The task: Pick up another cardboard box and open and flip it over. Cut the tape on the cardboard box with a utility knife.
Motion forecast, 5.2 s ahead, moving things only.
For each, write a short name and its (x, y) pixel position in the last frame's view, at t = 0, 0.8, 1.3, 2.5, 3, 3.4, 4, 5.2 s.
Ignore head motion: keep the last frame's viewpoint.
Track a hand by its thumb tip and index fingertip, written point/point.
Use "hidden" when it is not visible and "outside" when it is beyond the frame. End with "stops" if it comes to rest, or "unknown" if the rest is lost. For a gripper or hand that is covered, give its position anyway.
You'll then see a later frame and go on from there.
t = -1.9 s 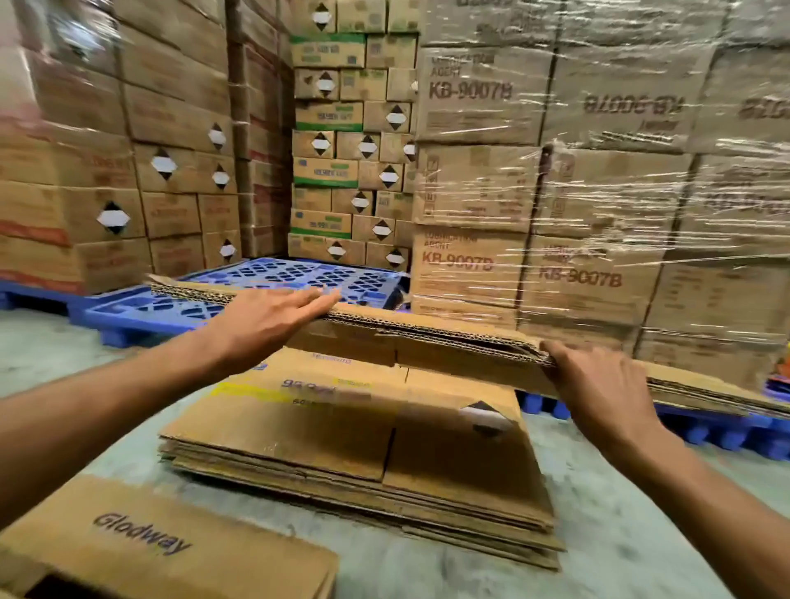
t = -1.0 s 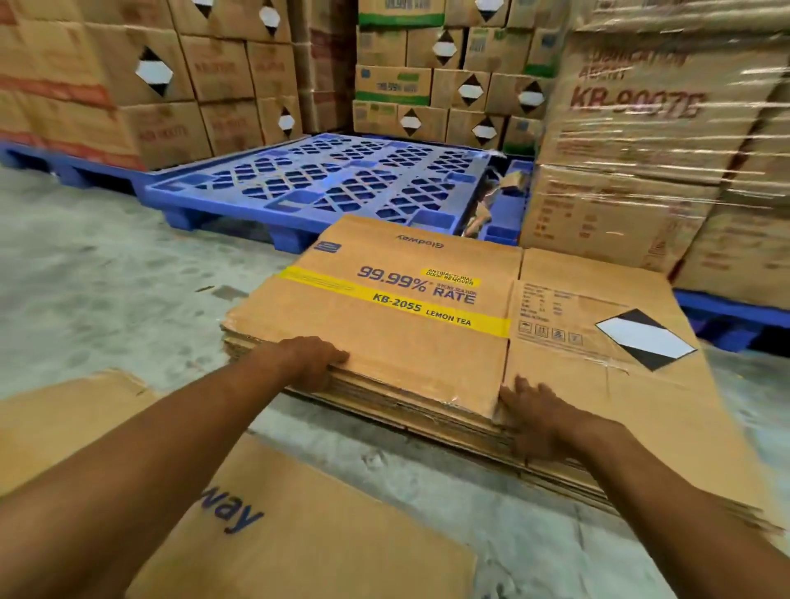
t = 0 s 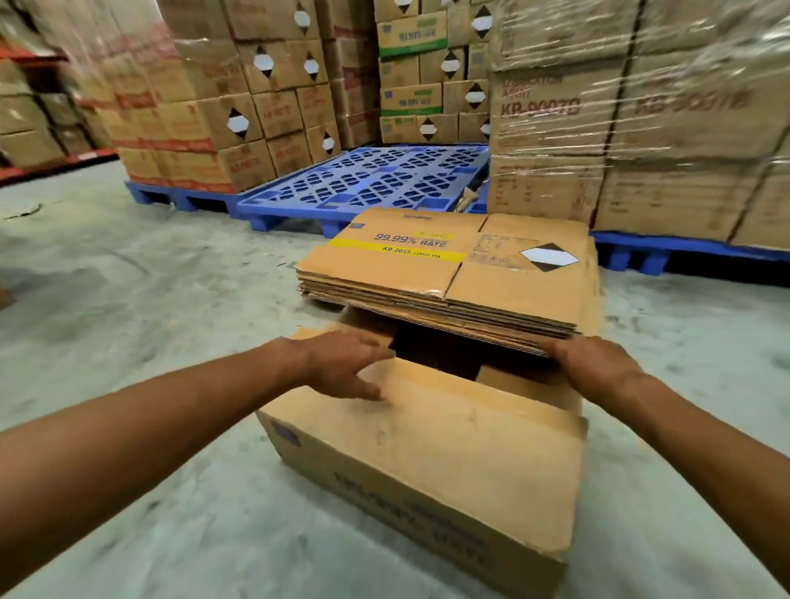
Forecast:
Glodway cardboard box with grey stripe: (426, 432) (467, 466) (485, 455) (478, 403) (498, 389) (511, 381) (486, 388) (458, 385)
left hand: (386, 392)/(399, 348) (405, 434)/(399, 449) (425, 449)/(443, 407) (315, 400)/(326, 396) unknown
right hand: (563, 356)/(544, 347) (526, 479)/(528, 474) (554, 478)/(591, 484) (708, 520)/(683, 504) unknown

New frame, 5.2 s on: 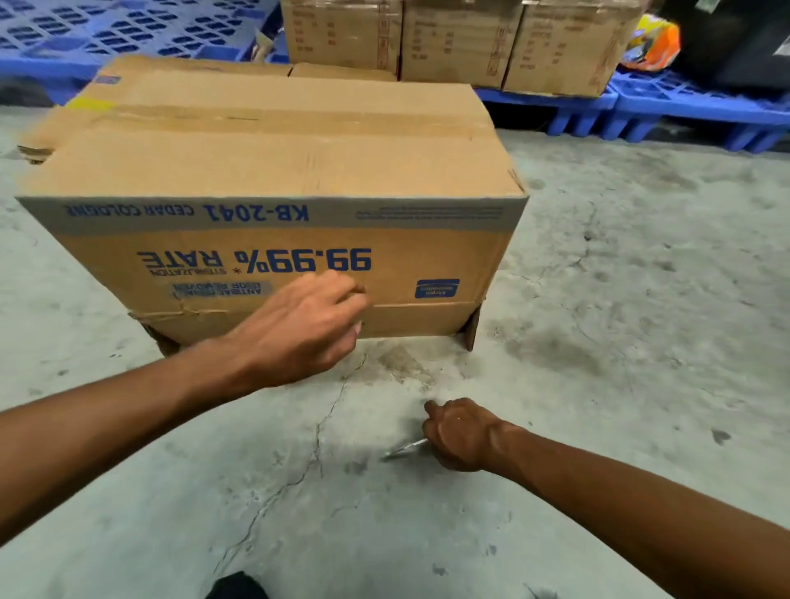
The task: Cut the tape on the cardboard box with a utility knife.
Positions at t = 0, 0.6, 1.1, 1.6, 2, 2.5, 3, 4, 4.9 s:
Glodway cardboard box with grey stripe: (290, 210) (275, 191) (224, 217) (250, 231) (296, 243) (297, 244) (293, 244) (284, 237) (257, 243)
white-handled utility knife: (410, 448) (508, 91) (418, 128) (510, 193) (492, 208) (483, 196) (472, 201) (458, 199) (467, 164)
left hand: (361, 325)/(364, 302) (314, 168)/(324, 135) (321, 160)/(313, 139) (386, 149)/(366, 141) (483, 136)/(409, 126) (471, 153)/(412, 148) (463, 149)/(406, 155) (456, 136)/(401, 149) (325, 143)/(327, 136)
right hand: (435, 438)/(435, 420) (509, 117)/(497, 143) (425, 130)/(422, 168) (513, 170)/(497, 179) (505, 190)/(489, 201) (496, 182)/(489, 202) (487, 190)/(479, 208) (469, 181)/(464, 202) (472, 145)/(475, 167)

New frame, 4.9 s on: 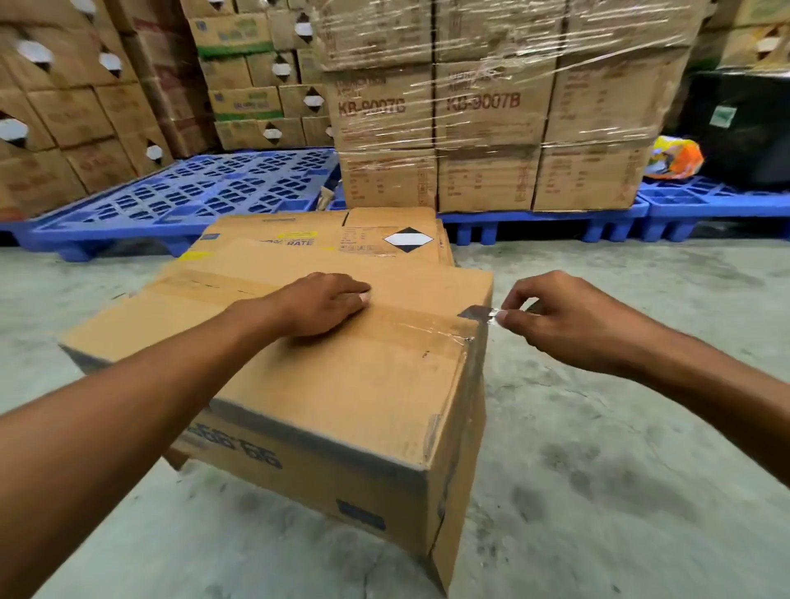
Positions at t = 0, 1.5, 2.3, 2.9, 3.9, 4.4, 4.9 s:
Glodway cardboard box with grey stripe: (309, 383) (295, 378) (294, 380) (333, 370) (376, 399) (368, 397) (353, 387)
white-handled utility knife: (491, 316) (437, 322) (516, 318) (470, 282) (596, 370) (460, 299) (380, 269)
left hand: (368, 297)/(370, 287) (367, 311)/(364, 288) (349, 302)/(343, 287) (195, 285)/(148, 306) (354, 288)/(326, 297) (265, 325)/(241, 358) (279, 334)/(238, 353)
right hand: (493, 305)/(498, 323) (455, 303)/(447, 309) (520, 318)/(523, 331) (464, 273)/(464, 297) (598, 338)/(578, 355) (454, 274)/(450, 295) (381, 263)/(386, 274)

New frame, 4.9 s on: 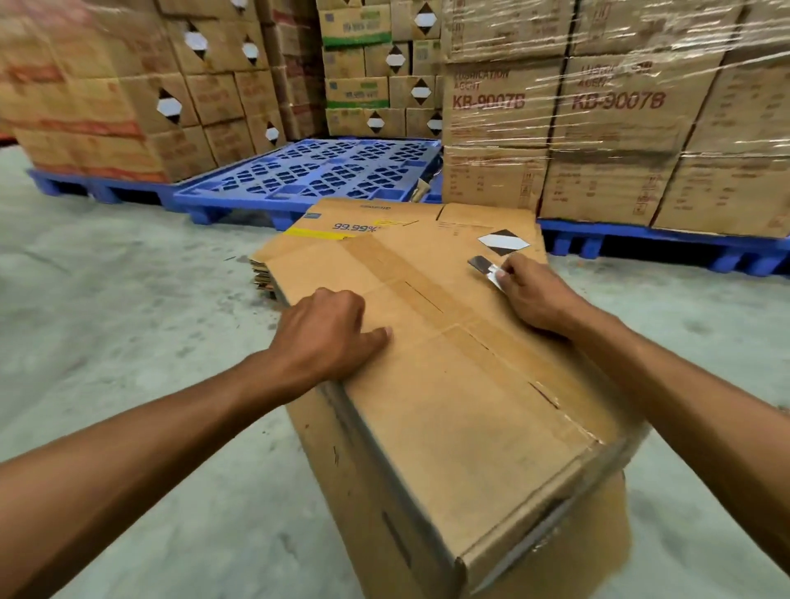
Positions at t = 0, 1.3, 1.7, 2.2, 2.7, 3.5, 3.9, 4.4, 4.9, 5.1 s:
white-handled utility knife: (492, 274) (648, 427) (725, 476) (768, 487) (732, 473) (697, 474) (676, 467) (659, 464) (639, 466) (630, 464)
left hand: (392, 323)/(353, 335) (485, 301)/(463, 281) (524, 319)/(502, 292) (697, 403)/(638, 341) (689, 388)/(641, 347) (683, 383)/(631, 346) (671, 375)/(623, 341) (657, 377)/(615, 350) (653, 379)/(617, 352) (651, 380)/(616, 355)
right hand: (496, 268)/(498, 281) (647, 405)/(650, 411) (718, 454)/(719, 464) (754, 468)/(759, 510) (722, 454)/(728, 494) (683, 447)/(699, 498) (660, 441)/(670, 485) (646, 442)/(656, 488) (620, 442)/(637, 492) (607, 436)/(632, 486)

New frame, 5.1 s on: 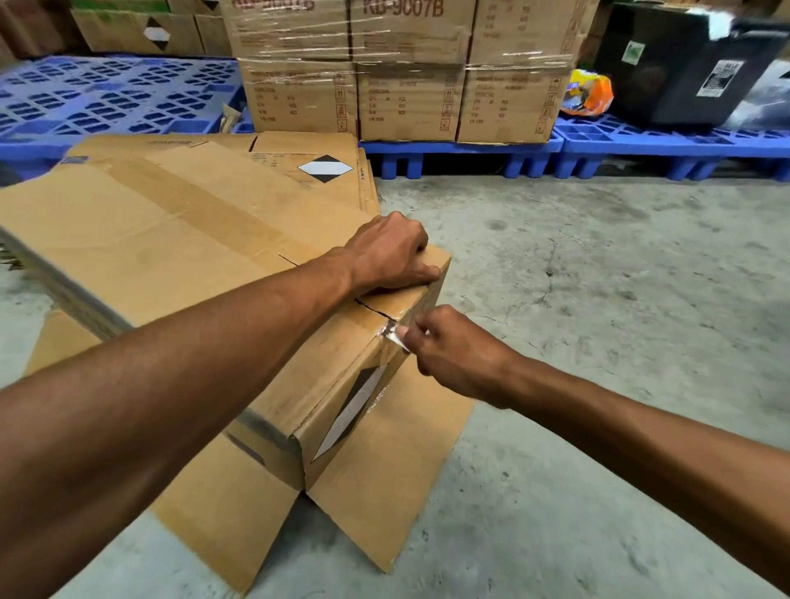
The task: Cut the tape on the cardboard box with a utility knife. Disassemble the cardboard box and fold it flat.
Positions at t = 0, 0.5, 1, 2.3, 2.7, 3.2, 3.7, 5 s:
Glodway cardboard box with grey stripe: (247, 321) (233, 314) (243, 319) (306, 297) (291, 287) (287, 299) (321, 302) (279, 312)
white-handled utility knife: (396, 336) (463, 301) (422, 271) (434, 251) (366, 490) (390, 559) stops
left hand: (436, 267)/(411, 252) (406, 268)/(397, 263) (281, 428)/(337, 315) (305, 248)/(284, 228) (416, 317)/(405, 260) (387, 320)/(380, 272) (211, 219)/(145, 202) (157, 381)/(168, 374)
right hand: (392, 321)/(412, 356) (464, 292)/(452, 316) (422, 266)/(403, 280) (439, 245)/(443, 263) (395, 500)/(387, 486) (372, 490)/(387, 483) (442, 248)/(475, 262) (436, 360)/(468, 387)

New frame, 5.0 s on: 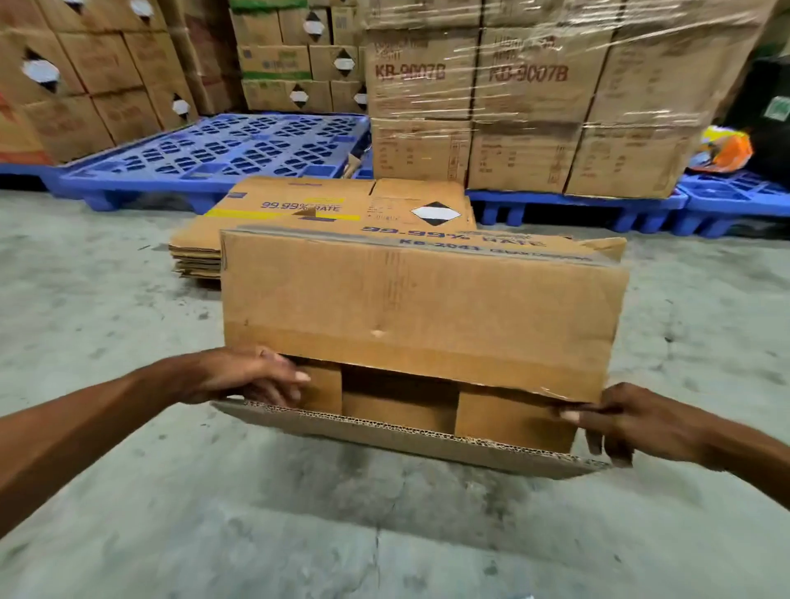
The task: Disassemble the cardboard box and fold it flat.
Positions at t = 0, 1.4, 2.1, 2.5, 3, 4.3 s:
Glodway cardboard box with grey stripe: (413, 346) (454, 336) (365, 339) (369, 396) (383, 409) (398, 420)
left hand: (310, 391)/(308, 385) (366, 221)/(345, 216) (144, 250)/(167, 253) (153, 389)/(174, 376) (269, 442)/(249, 422) (363, 407)/(351, 373)
right hand: (564, 418)/(598, 453) (517, 350)/(517, 316) (570, 454)/(522, 356) (550, 493)/(473, 450) (529, 521)/(458, 479) (426, 410)/(439, 377)

